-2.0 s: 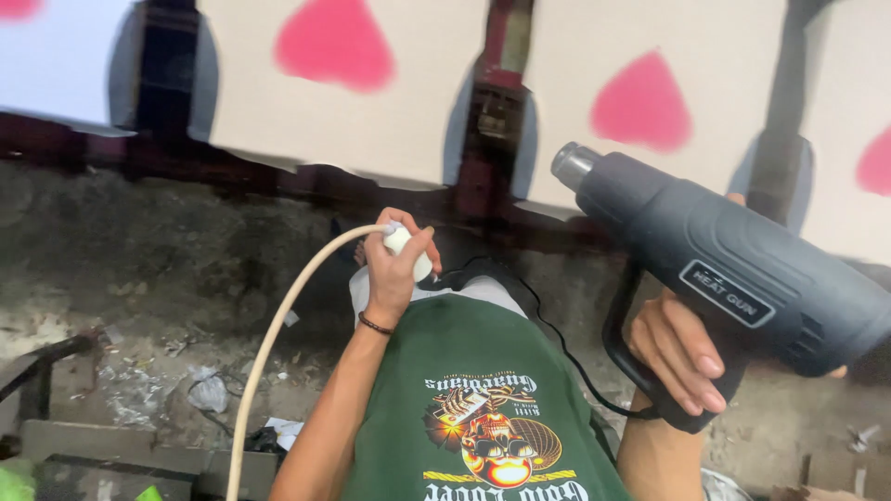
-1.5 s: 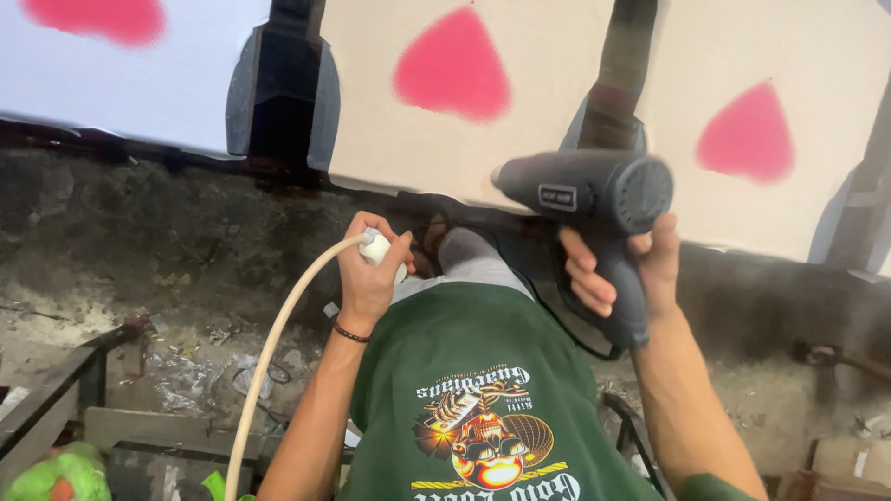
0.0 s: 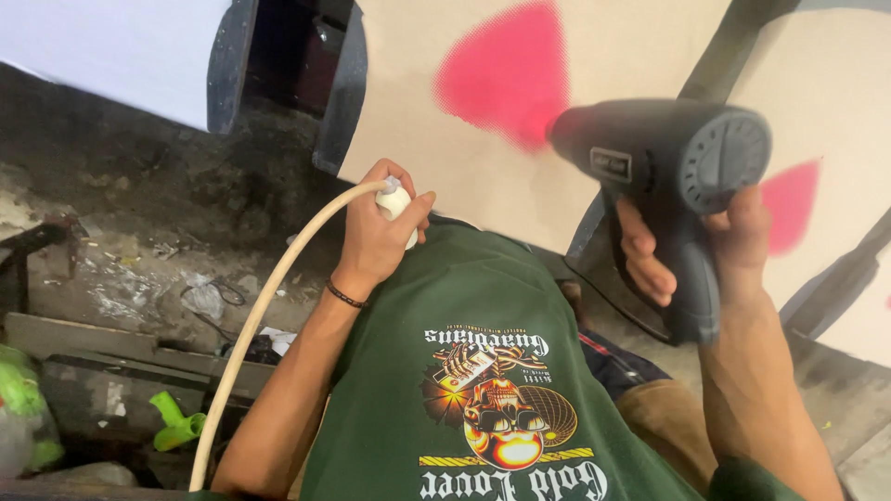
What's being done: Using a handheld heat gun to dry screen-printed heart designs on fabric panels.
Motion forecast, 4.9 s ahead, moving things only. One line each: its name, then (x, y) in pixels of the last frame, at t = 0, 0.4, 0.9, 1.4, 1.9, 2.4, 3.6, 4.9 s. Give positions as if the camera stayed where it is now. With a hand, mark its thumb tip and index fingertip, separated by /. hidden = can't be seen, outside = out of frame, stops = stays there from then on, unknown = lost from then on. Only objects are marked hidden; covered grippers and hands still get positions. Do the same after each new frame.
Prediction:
dark gray heat gun: (661, 170) (642, 161) (587, 146) (622, 80) (543, 112) (569, 50) (659, 155) (640, 115)
white extension socket with cream cord: (395, 205) (393, 193) (398, 179) (410, 180) (399, 195) (372, 217) (301, 271) (306, 264)
left hand: (430, 194)/(408, 199) (427, 186)/(404, 191) (432, 177)/(408, 180) (444, 178)/(418, 181) (431, 191)/(405, 196) (403, 207)/(381, 212) (292, 250)/(299, 258) (295, 242)/(302, 250)
right hand: (746, 199)/(624, 162) (740, 173)/(653, 169) (675, 161)/(561, 167) (725, 80)/(656, 78) (647, 77)/(612, 128) (664, 27)/(591, 35) (767, 148)/(727, 156) (758, 100)/(705, 101)

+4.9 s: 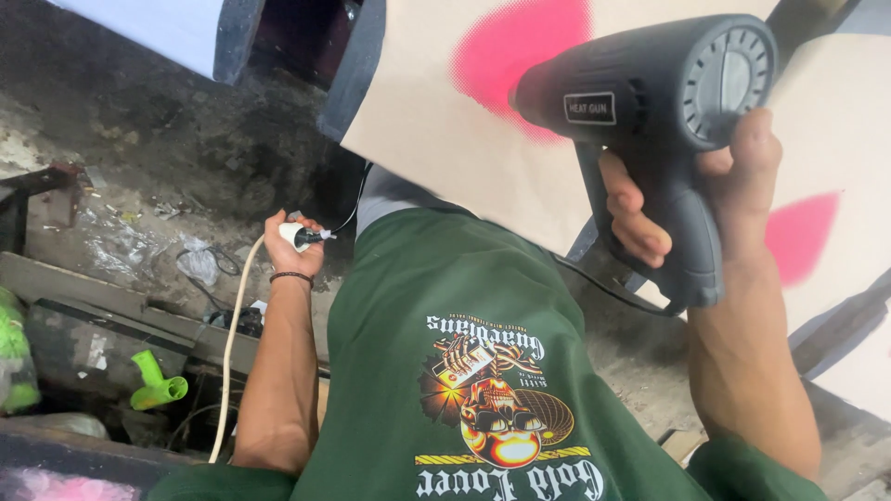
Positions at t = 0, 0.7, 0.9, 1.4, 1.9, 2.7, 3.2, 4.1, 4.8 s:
dark gray heat gun: (643, 111) (569, 4) (625, 34) (714, 58) (731, 118) (721, 89) (740, 16) outside outside
right hand: (766, 104)/(712, 105) outside/(539, 47) outside/(676, 26) (812, 71)/(812, 70) (853, 124)/(791, 111) (853, 62)/(783, 70) outside outside/(768, 17) outside/(660, 34)

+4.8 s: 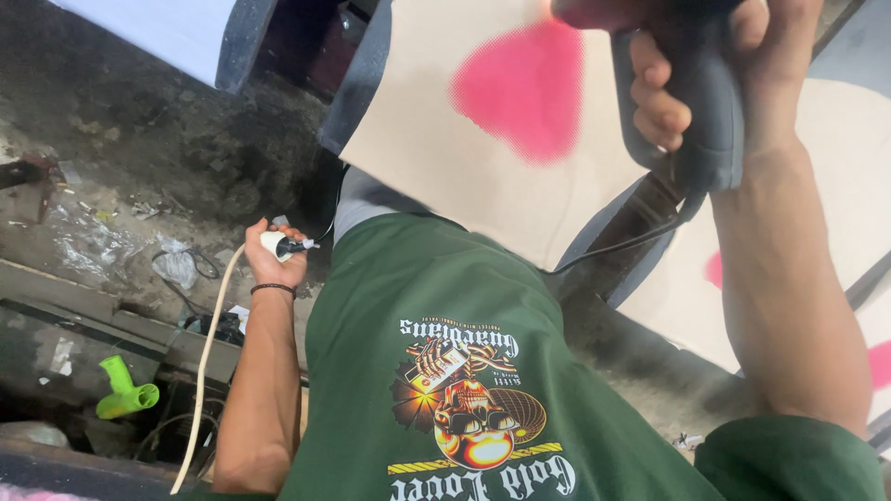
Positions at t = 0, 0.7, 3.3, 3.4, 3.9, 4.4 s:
dark gray heat gun: (682, 28) (709, 47) (424, 157) (309, 123) outside outside
white extension socket with cream cord: (274, 245) (273, 242) outside outside outside outside
left hand: (267, 220)/(273, 229) (267, 216)/(272, 226) outside outside outside outside
right hand: outside/(659, 77) (821, 29)/(810, 70) (460, 308)/(455, 237) (339, 318)/(339, 220) outside outside

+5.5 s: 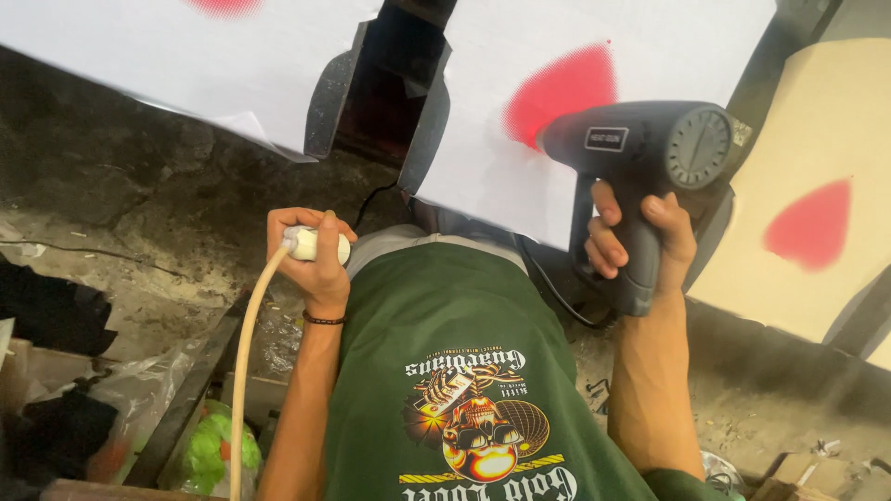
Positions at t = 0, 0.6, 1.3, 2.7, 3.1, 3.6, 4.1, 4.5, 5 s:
dark gray heat gun: (638, 156) (671, 175) (614, 155) (654, 128) (617, 120) (726, 164) (661, 112) (640, 101) (746, 140)
white extension socket with cream cord: (317, 245) (312, 242) (298, 256) (284, 246) (283, 240) (290, 228) (292, 235) (298, 232) (298, 217)
left hand: (326, 207)/(321, 225) (321, 206)/(312, 222) (304, 222)/(297, 236) (291, 211)/(284, 226) (286, 204)/(281, 219) (294, 194)/(287, 207) (296, 200)/(290, 216) (304, 197)/(299, 213) (303, 185)/(294, 200)
right hand: (651, 204)/(627, 144) (678, 222)/(652, 169) (625, 211)/(594, 149) (665, 179)/(639, 130) (632, 172)/(600, 117) (730, 208)/(707, 153) (672, 165)/(643, 112) (653, 156)/(617, 104) (757, 184)/(713, 156)

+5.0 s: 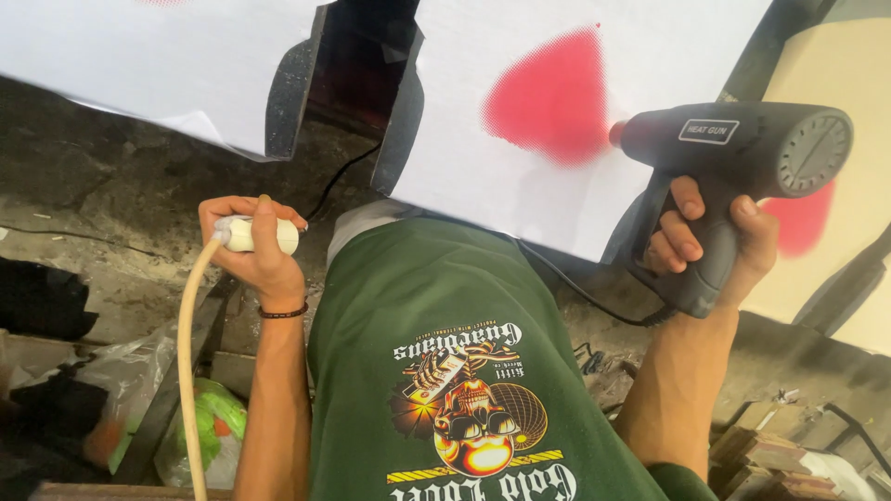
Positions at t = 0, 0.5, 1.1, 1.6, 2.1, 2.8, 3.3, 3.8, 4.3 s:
dark gray heat gun: (731, 156) (618, 89) (702, 135) (669, 96) (681, 91) (645, 67) (733, 96) (656, 57) (722, 64)
left hand: (263, 200)/(254, 215) (255, 213)/(248, 228) (269, 197)/(261, 211) (261, 203)/(253, 216) (265, 199)/(258, 212) (261, 193)/(250, 206) (263, 184)/(253, 197) stops
right hand: (739, 204)/(697, 168) (631, 152)/(600, 97) (716, 190)/(675, 152) (681, 152)/(641, 111) (695, 144)/(656, 100) (655, 128)/(614, 76) (742, 146)/(699, 119) (672, 118)/(633, 65) (731, 119)/(689, 74)

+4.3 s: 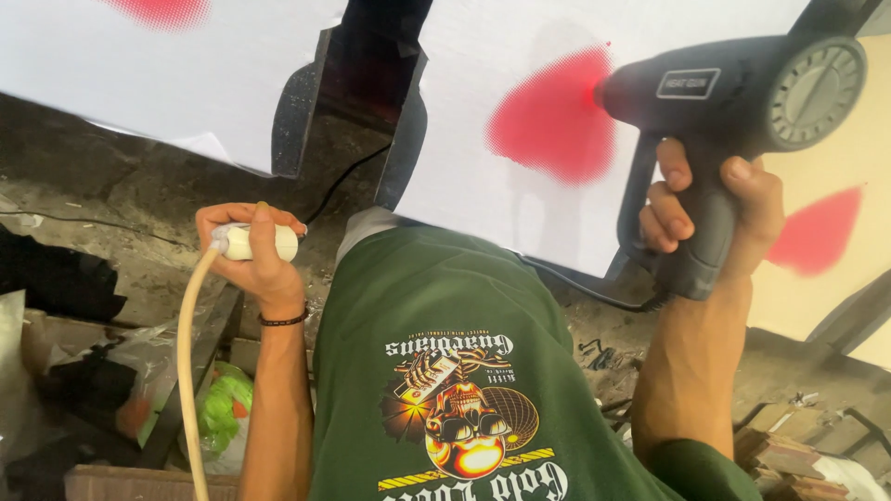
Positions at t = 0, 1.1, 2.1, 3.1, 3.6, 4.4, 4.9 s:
dark gray heat gun: (724, 107) (759, 69) (719, 71) (653, 136) (667, 195) (681, 251) (698, 244)
white extension socket with cream cord: (259, 242) (270, 242) (275, 255) (261, 274) (272, 267) (290, 263) (293, 261)
left hand: (261, 207)/(251, 221) (273, 208)/(264, 219) (279, 221)/(271, 234) (263, 244)/(258, 256) (278, 236)/(270, 249) (297, 233)/(286, 243) (301, 229)/(289, 239)
right hand: (728, 167)/(691, 111) (761, 132)/(712, 84) (725, 137)/(674, 81) (657, 206)/(623, 141) (669, 254)/(640, 190) (689, 305)/(655, 235) (704, 296)/(678, 224)

